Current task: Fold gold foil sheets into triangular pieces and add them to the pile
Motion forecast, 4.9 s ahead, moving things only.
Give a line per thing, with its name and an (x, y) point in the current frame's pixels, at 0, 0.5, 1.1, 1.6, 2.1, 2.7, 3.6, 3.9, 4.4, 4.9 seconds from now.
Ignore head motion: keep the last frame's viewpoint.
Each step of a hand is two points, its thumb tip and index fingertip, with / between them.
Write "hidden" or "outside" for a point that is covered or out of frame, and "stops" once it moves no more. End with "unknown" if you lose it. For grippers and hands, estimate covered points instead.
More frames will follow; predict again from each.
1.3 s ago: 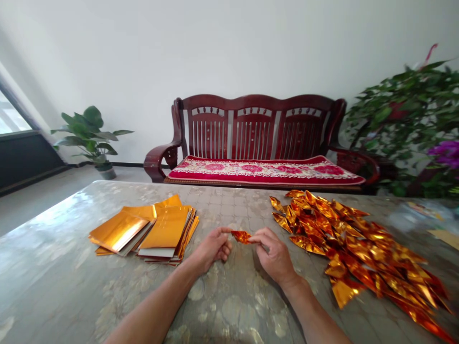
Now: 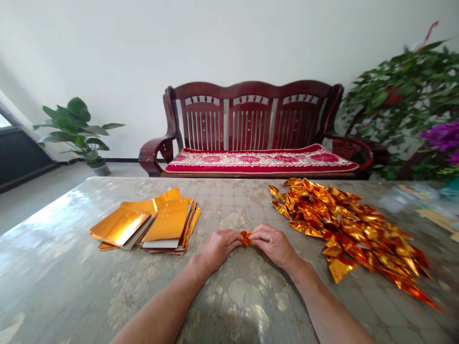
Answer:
folded gold foil triangle: (245, 237) (244, 239) (242, 237) (243, 239) (245, 240) (242, 233) (242, 235) (243, 232) (307, 205) (362, 193)
left hand: (243, 243)/(246, 243) (242, 243)/(245, 247) (238, 238)/(240, 240) (238, 241)/(239, 245) (237, 244)/(240, 248) (235, 236)/(235, 240) (236, 236)/(240, 239) (233, 232)/(234, 228) (230, 231)/(234, 226) (232, 230)/(235, 233)
right hand: (252, 239)/(247, 242) (249, 241)/(244, 244) (248, 239)/(243, 235) (248, 241)/(243, 243) (249, 240)/(248, 252) (254, 236)/(246, 232) (253, 236)/(246, 239) (257, 233)/(249, 235) (311, 208)/(303, 202) (382, 200)/(373, 194)

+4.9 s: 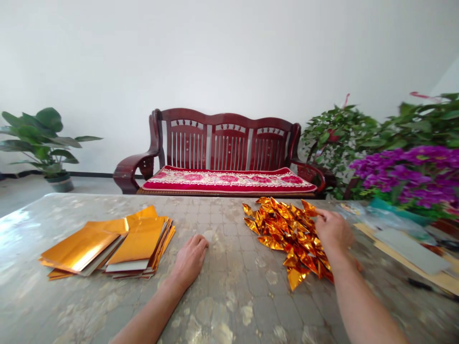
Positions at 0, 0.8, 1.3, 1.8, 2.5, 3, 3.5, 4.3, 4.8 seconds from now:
gold foil sheet with white back: (138, 240) (138, 240) (142, 237) (148, 237) (207, 257) (211, 248) (212, 250) (218, 251) (226, 244)
left hand: (206, 247)/(209, 249) (194, 241)/(200, 238) (149, 245)/(147, 238) (147, 239)/(147, 242) (206, 265)/(207, 270) (214, 262)/(214, 261) (198, 256)/(208, 257) (200, 259)/(208, 262) (196, 258)/(209, 251)
right hand: (321, 215)/(317, 210) (238, 244)/(230, 242) (236, 248)/(229, 249) (236, 249)/(229, 250) (231, 259)/(218, 250) (225, 258)/(226, 261) (228, 258)/(224, 262) (242, 241)/(236, 237) (246, 238)/(250, 229)

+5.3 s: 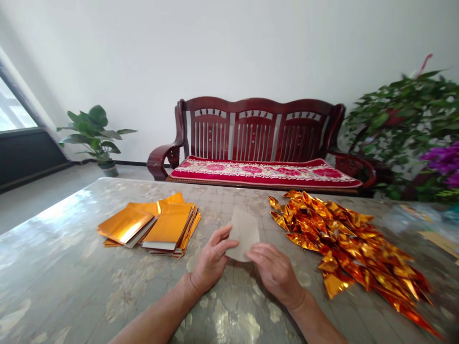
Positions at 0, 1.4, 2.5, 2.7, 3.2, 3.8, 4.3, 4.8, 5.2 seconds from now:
left hand: (222, 252)/(238, 245) (234, 252)/(229, 256) (230, 251)/(225, 256) (231, 253)/(226, 256) (230, 249)/(228, 252) (229, 253)/(227, 255) (229, 249)/(225, 254) (228, 245)/(224, 249) (228, 246)/(225, 249)
right hand: (258, 258)/(245, 254) (255, 253)/(256, 259) (258, 254)/(259, 259) (257, 254)/(260, 259) (257, 254)/(260, 260) (258, 254)/(260, 259) (259, 253)/(260, 259) (256, 247)/(258, 252) (256, 248)/(258, 253)

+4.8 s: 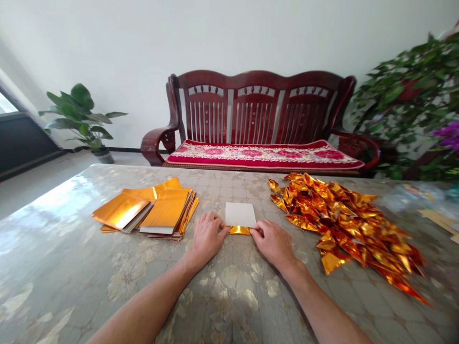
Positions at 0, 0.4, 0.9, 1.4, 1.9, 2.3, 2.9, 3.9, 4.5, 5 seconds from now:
left hand: (227, 228)/(223, 231) (227, 228)/(223, 232) (227, 229)/(223, 231) (231, 230)/(238, 226) (234, 244)/(238, 238) (228, 245)/(232, 242) (227, 244)/(231, 241) (227, 242)/(228, 243) (229, 242)/(231, 242) (231, 242)/(234, 243)
right hand: (255, 229)/(257, 234) (255, 230)/(257, 234) (254, 229)/(257, 234) (254, 228)/(257, 228) (248, 236)/(243, 238) (260, 234)/(253, 239) (263, 234)/(256, 236) (255, 229)/(258, 228) (257, 229)/(258, 230) (258, 228)/(258, 227)

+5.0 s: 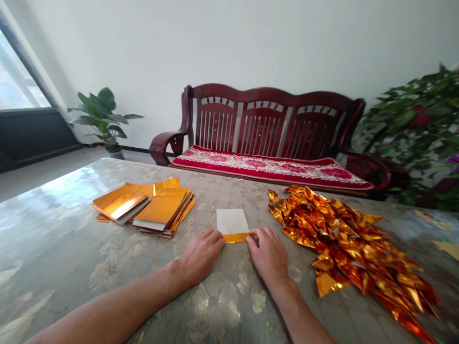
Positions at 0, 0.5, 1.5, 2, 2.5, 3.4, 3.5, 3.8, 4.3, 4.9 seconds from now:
left hand: (221, 247)/(224, 249) (225, 254)/(228, 256) (227, 233)/(227, 237) (227, 242)/(229, 244) (226, 238)/(227, 241) (224, 237)/(222, 233) (224, 237)/(222, 233) (224, 237)/(228, 232) (227, 251)/(231, 249) (214, 255)/(226, 242)
right hand: (250, 237)/(250, 235) (252, 234)/(253, 236) (245, 238)/(242, 234) (240, 243)/(237, 245) (244, 236)/(243, 243) (243, 237)/(243, 239) (243, 237)/(244, 239) (244, 235)/(246, 236) (239, 246)/(234, 245) (251, 247)/(243, 241)

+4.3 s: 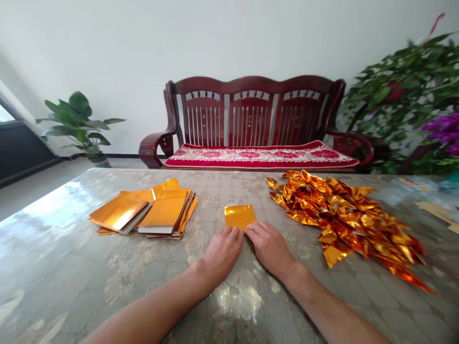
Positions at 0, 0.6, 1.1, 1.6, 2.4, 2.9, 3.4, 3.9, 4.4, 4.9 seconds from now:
gold foil sheet with white back: (240, 218) (240, 220) (240, 219) (240, 220) (240, 221) (240, 221) (240, 220) (238, 221) (232, 227) (236, 227)
left hand: (237, 242)/(241, 239) (226, 247)/(235, 233) (224, 246)/(234, 235) (225, 244)/(233, 235) (224, 242)/(232, 235) (226, 242)/(232, 236) (241, 250)/(243, 230) (239, 252)/(241, 237) (236, 254)/(241, 252) (237, 242)/(246, 230)
right hand: (249, 235)/(243, 234) (260, 234)/(252, 230) (254, 234)/(253, 233) (253, 232)/(255, 236) (257, 233)/(255, 237) (261, 236)/(253, 236) (251, 239)/(244, 229) (258, 229)/(259, 230) (250, 225)/(252, 224) (251, 223)/(251, 215)

